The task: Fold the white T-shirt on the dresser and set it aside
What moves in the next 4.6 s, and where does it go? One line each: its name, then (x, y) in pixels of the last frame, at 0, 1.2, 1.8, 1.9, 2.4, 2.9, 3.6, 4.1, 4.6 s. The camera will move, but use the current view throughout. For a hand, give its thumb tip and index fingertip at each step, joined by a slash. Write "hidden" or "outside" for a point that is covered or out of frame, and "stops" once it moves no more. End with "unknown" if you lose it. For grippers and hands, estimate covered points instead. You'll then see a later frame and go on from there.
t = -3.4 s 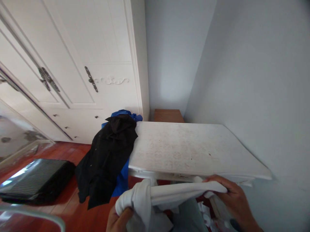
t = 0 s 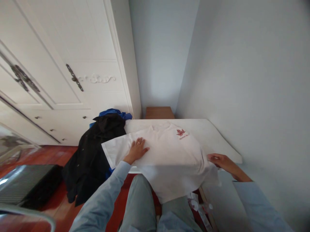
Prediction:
white T-shirt with red leaf logo: (167, 156) (164, 158) (168, 159) (168, 159) (165, 161) (168, 156) (169, 163) (170, 164) (168, 152)
left hand: (147, 149)/(145, 142) (145, 143)/(145, 138) (146, 143)/(145, 137) (145, 143)/(145, 138) (150, 135)/(150, 131) (149, 123)/(148, 124) (148, 141)/(147, 136) (148, 145)/(145, 146) (140, 120)/(136, 120)
right hand: (208, 158)/(207, 157) (189, 135)/(188, 139) (202, 137)/(202, 137) (202, 139)/(202, 136) (193, 138)/(189, 135) (197, 129)/(195, 129) (195, 140)/(194, 141) (193, 142)/(197, 144) (190, 120)/(193, 122)

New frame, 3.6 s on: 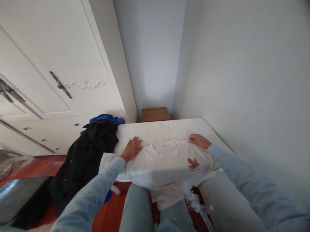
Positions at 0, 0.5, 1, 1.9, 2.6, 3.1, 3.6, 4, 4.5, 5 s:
white T-shirt with red leaf logo: (165, 168) (165, 169) (163, 157) (164, 152) (164, 153) (164, 155) (165, 153) (168, 153) (166, 149) (167, 152)
left hand: (142, 146)/(141, 141) (141, 151)/(139, 152) (131, 125)/(128, 125) (130, 128)/(130, 128) (126, 132)/(128, 130) (114, 125)/(114, 125) (144, 136)/(142, 131) (127, 133)/(127, 127) (113, 135)/(114, 135) (116, 131)/(110, 127)
right hand: (190, 141)/(189, 142) (188, 143)/(192, 145) (183, 121)/(187, 123) (191, 123)/(190, 123) (201, 124)/(201, 126) (208, 127)/(207, 124) (186, 129)/(185, 126) (179, 128)/(179, 124) (133, 150)/(129, 142) (132, 149)/(128, 143)

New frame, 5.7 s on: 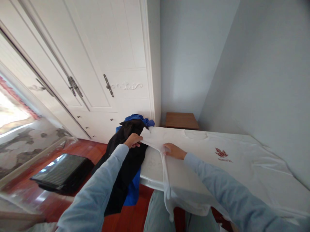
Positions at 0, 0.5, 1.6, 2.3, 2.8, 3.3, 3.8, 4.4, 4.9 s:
white T-shirt with red leaf logo: (203, 169) (205, 166) (196, 170) (192, 169) (192, 169) (191, 171) (193, 169) stops
left hand: (142, 139)/(142, 142) (147, 133)/(143, 131) (178, 146)/(174, 137) (183, 139)/(179, 132) stops
right hand: (164, 153)/(162, 146) (154, 135)/(151, 133) (229, 145)/(227, 141) (221, 141)/(220, 135) (203, 139)/(200, 134) (211, 140)/(210, 133) (254, 167)/(256, 160) (274, 172)/(267, 171) (283, 176)/(278, 177)

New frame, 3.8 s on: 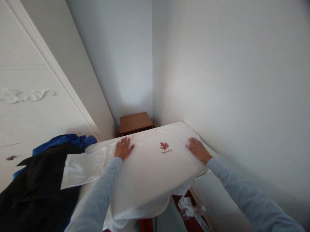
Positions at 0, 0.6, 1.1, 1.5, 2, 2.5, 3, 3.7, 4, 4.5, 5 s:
right hand: (188, 147)/(188, 140) (197, 146)/(194, 146) (201, 146)/(200, 147) (195, 140)/(192, 138) (184, 136)/(184, 132) (180, 133)/(182, 129) (178, 131)/(180, 127) (171, 149)/(168, 142) (191, 181)/(189, 184) (197, 193)/(199, 186) (190, 191)/(190, 186)

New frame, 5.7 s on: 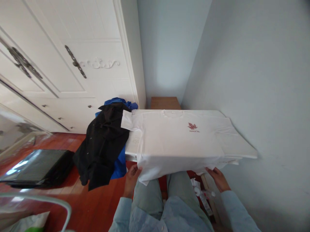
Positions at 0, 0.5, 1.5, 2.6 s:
white T-shirt with red leaf logo: (178, 142) (177, 143) (176, 148) (171, 142)
left hand: (141, 167)/(141, 167) (146, 178)/(143, 175) (140, 184)/(135, 188) (204, 128)/(202, 124)
right hand: (206, 167)/(206, 166) (209, 181)/(206, 178) (211, 186)/(210, 186) (233, 131)/(234, 131)

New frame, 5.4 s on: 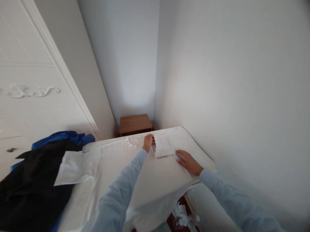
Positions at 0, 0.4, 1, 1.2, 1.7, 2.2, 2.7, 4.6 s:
white T-shirt with red leaf logo: (143, 177) (142, 178) (141, 179) (140, 178) (139, 177) (139, 178) (139, 179) (142, 184)
left hand: (154, 133)/(156, 136) (153, 139)/(149, 138) (163, 155)/(162, 149) (162, 156)/(161, 148) (158, 158)/(158, 156) (159, 156)/(159, 157) (163, 165)/(162, 155) (109, 165)/(111, 158)
right hand: (178, 160)/(175, 154) (174, 160)/(170, 154) (172, 147)/(169, 144) (168, 139)/(166, 136) (172, 136)/(169, 135) (169, 138)/(168, 136) (167, 149)/(165, 144) (103, 153)/(103, 157)

